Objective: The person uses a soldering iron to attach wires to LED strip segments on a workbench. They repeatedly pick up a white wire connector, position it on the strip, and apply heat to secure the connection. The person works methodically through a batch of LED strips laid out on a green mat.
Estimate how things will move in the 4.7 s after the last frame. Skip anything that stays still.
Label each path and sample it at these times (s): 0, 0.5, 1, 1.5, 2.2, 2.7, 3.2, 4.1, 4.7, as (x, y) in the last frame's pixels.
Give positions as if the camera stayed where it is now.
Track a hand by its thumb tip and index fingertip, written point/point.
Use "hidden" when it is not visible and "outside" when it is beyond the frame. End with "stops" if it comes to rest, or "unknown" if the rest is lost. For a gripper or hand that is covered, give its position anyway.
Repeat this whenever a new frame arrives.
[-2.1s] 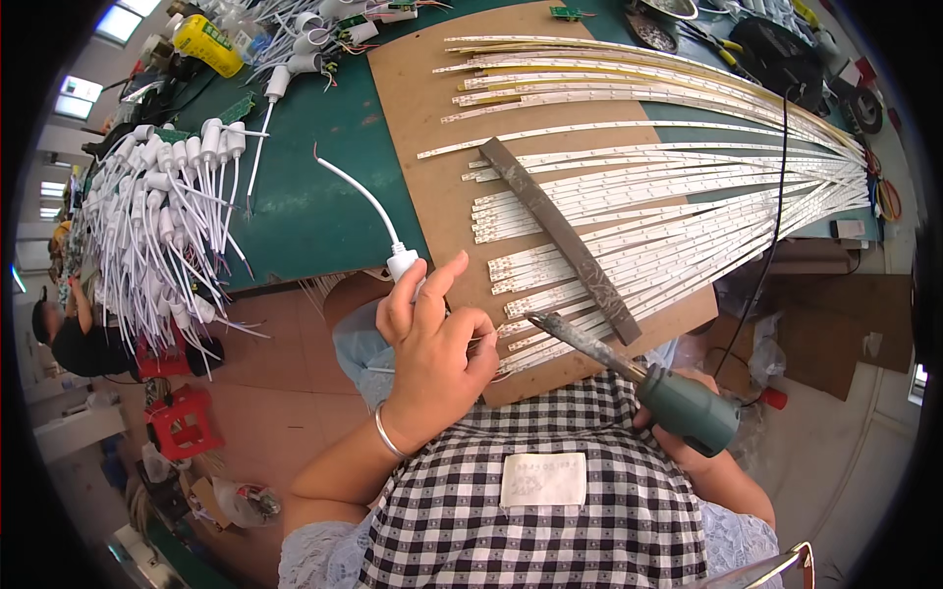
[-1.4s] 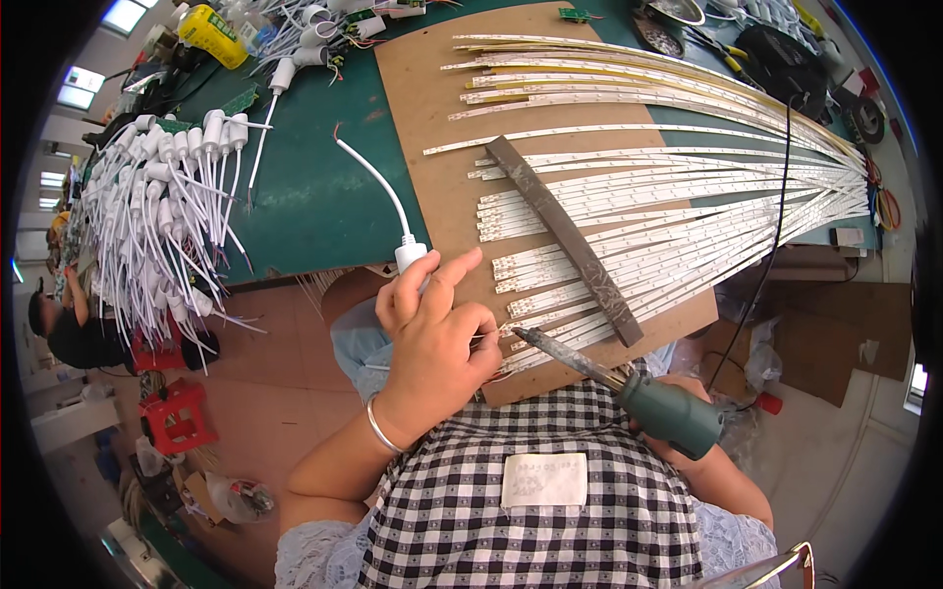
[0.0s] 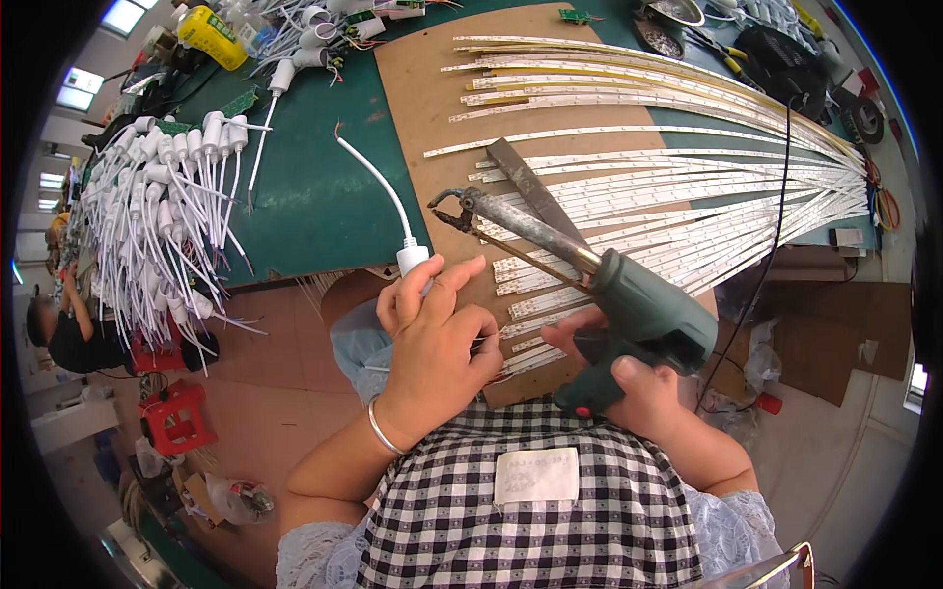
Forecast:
green soldering gun: (631, 297) (607, 290) (580, 282) (572, 291) (661, 329) (667, 401) (647, 401) (671, 393) (675, 393)
right hand: (618, 364)/(579, 293) (591, 356)/(561, 280) (565, 352)/(541, 278) (561, 361)/(535, 285) (631, 386)/(618, 297) (642, 431)/(648, 387) (626, 430)/(639, 380) (647, 423)/(648, 376) (654, 418)/(644, 401)

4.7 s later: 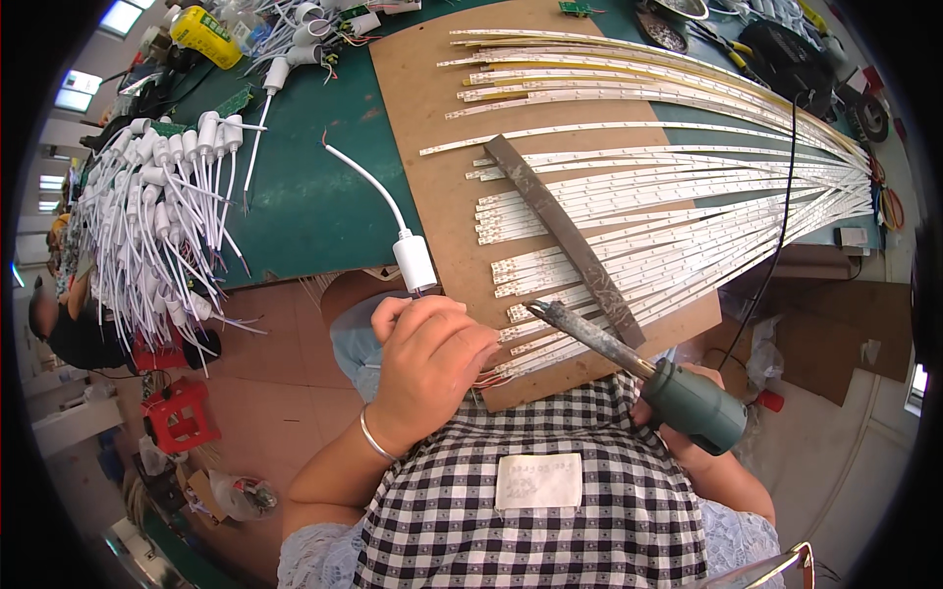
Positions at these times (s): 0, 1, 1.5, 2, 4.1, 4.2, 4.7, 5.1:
green soldering gun: (676, 396) (652, 401) (680, 391) (683, 385) (721, 373) (719, 375) (689, 395) (672, 400)
white wire connector: (414, 262) (414, 261) (414, 261) (416, 259) (444, 303) (444, 303) hidden hidden
white wire connector: hidden hidden hidden hidden (457, 84) (457, 84) (444, 214) (449, 223)
left hand: (489, 347)/(487, 340) (481, 342)/(486, 337) (485, 344)/(487, 339) (481, 344)/(483, 339) outside (445, 105)/(444, 85) (476, 327)/(492, 314) (489, 339)/(507, 324)
right hand: (655, 422)/(645, 404) (634, 436)/(646, 385) (651, 421)/(650, 382) (661, 405)/(651, 390) (701, 409)/(674, 354) (700, 409)/(674, 355) (667, 415)/(656, 400) (646, 430)/(651, 387)

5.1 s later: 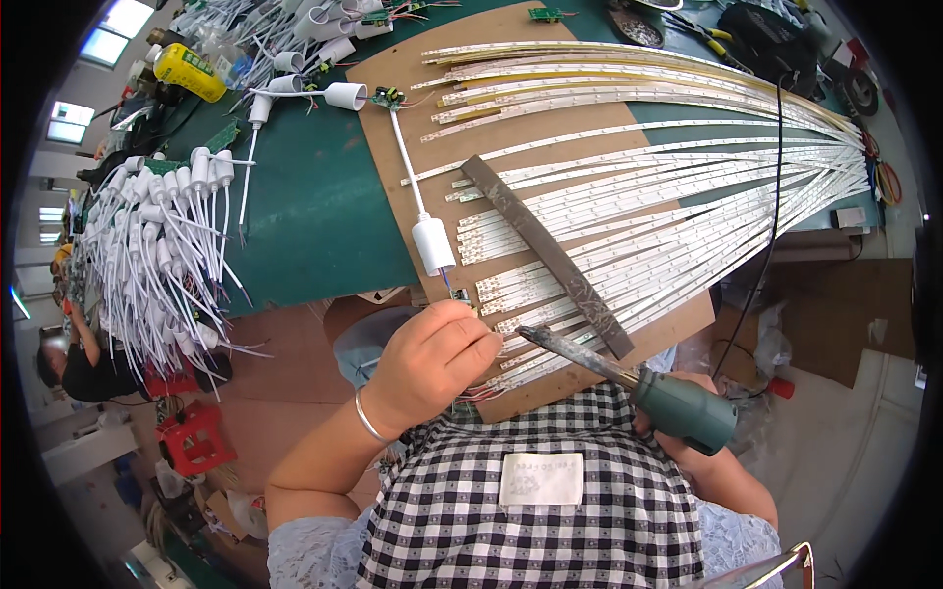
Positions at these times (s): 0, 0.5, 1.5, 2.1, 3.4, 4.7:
green soldering gun: (669, 401) (667, 403) (669, 410) (654, 415) (656, 413) (600, 333)
white wire connector: (433, 244) (437, 239) (441, 268) (441, 268) (441, 269) (439, 280)
left hand: (481, 353)/(496, 339) (481, 350)/(485, 340) (486, 368)/(479, 369) (485, 369)/(479, 373) (485, 369)/(481, 371) (487, 371)/(483, 366)
right hand: (645, 432)/(648, 390) (646, 429)/(646, 392) (652, 440)/(652, 406) (639, 446)/(645, 397) (640, 441)/(647, 393) (586, 395)/(575, 281)

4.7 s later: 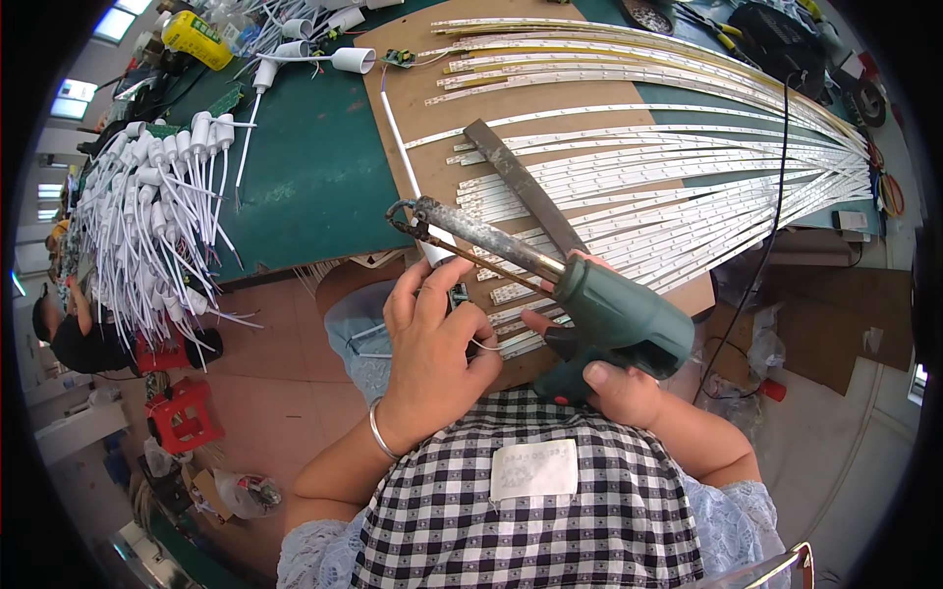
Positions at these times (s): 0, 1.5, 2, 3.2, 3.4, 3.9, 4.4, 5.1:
green soldering gun: (601, 305) (647, 398) (675, 389) (680, 381) (679, 381) (671, 389) (650, 397) (732, 337)
white wire connector: (436, 247) (447, 235) (446, 234) (438, 236) (437, 236) (448, 229) (450, 228) (440, 232)
right hand: (586, 367)/(577, 252) (625, 438)/(639, 375) (648, 415)/(646, 377) (656, 400)/(647, 387) (654, 400)/(643, 382) (646, 416)/(647, 377) (631, 421)/(643, 373) (714, 373)/(679, 326)

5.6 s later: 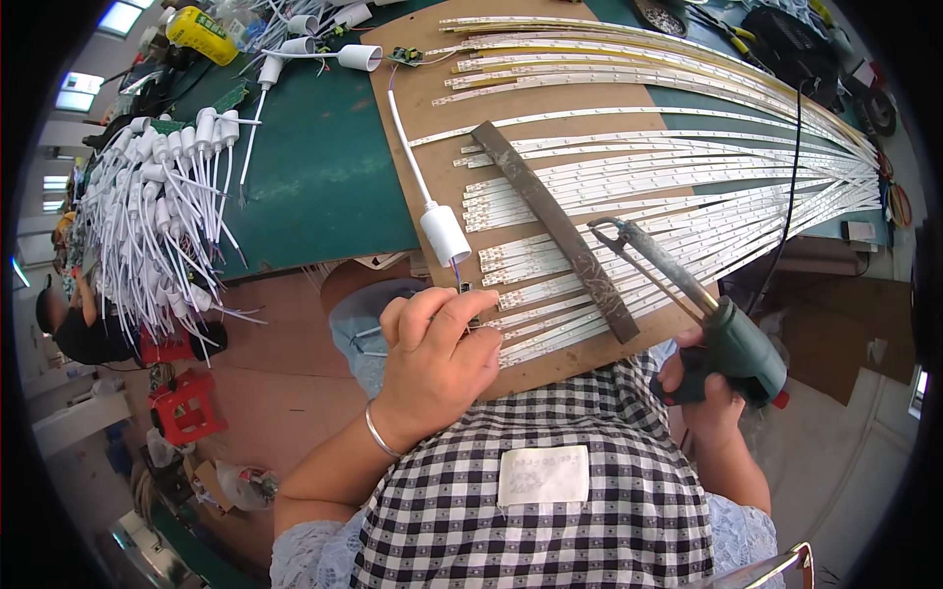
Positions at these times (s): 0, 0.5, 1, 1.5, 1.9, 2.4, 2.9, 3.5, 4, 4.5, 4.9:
green soldering gun: (735, 342) (742, 344) (742, 348) (747, 346) (749, 332) (756, 330) (740, 337) (704, 370) (709, 357) (705, 364) (711, 352)
white wire connector: (445, 234) (444, 240) (384, 344) (419, 337) hidden hidden hidden hidden hidden hidden hidden
white wire connector: (359, 57) (359, 57) (359, 57) (359, 57) (359, 57) (348, 59) (351, 182) (389, 306) (401, 294) (413, 298) (416, 319)
left hand: (478, 348)/(489, 342) (417, 224)/(445, 204) (350, 349)/(372, 319) (462, 367)/(438, 322) (422, 369)/(434, 319) (435, 84)/(431, 66) (430, 222)/(425, 215) (486, 343)/(485, 333) (488, 327)/(496, 315) (492, 358)/(490, 356) (496, 366)/(499, 362)
right hand: (716, 381)/(684, 329) (717, 384)/(695, 327) (717, 387)/(694, 331) (733, 384)/(703, 333) (731, 373)/(707, 320) (746, 364)/(713, 326) (724, 376)/(687, 330) (681, 407)/(652, 361) (687, 399)/(656, 348) (686, 401)/(656, 354) (692, 391)/(658, 341)

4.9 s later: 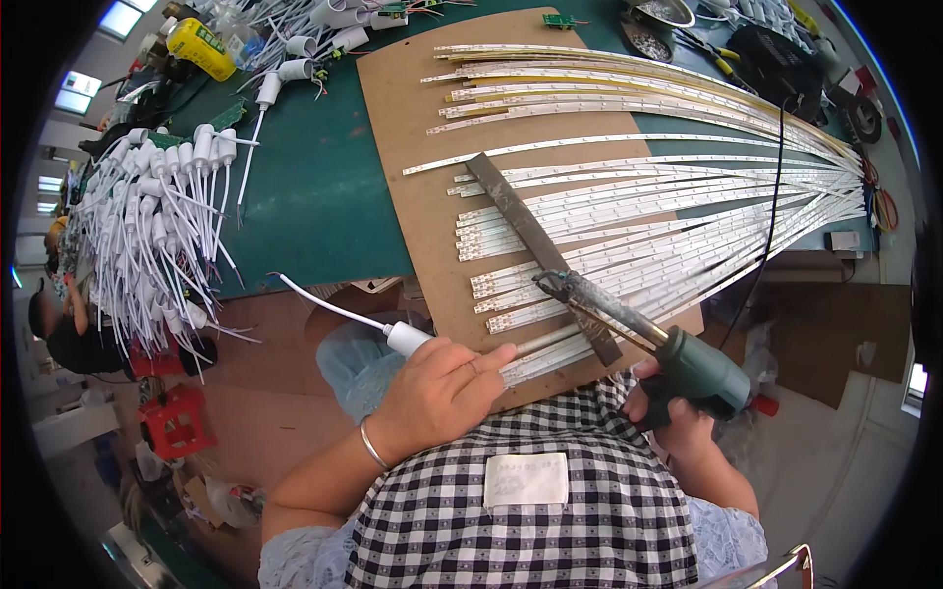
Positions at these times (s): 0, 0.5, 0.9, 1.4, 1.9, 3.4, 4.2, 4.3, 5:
green soldering gun: (694, 368) (700, 368) (691, 378) (654, 403) (647, 406) (639, 412) (659, 404) (659, 404) (681, 333)
white wire connector: (410, 342) (385, 328) (388, 313) (387, 317) (387, 314) (384, 308) (382, 311) (382, 311) (393, 309)
left hand: (487, 386)/(490, 382) (479, 345)/(495, 316) (472, 356)/(467, 352) (476, 342)/(471, 341) (477, 338)/(471, 340) (473, 337)/(470, 339) (474, 338)/(468, 340) (474, 338)/(468, 340) (498, 330)/(489, 333)
right hand: (676, 405)/(643, 359) (680, 407)/(651, 354) (672, 417)/(644, 369) (632, 429)/(632, 395) (620, 430)/(621, 404) (637, 419)/(626, 394) (632, 427)/(627, 398) (633, 427)/(627, 397) (644, 341)/(644, 323)

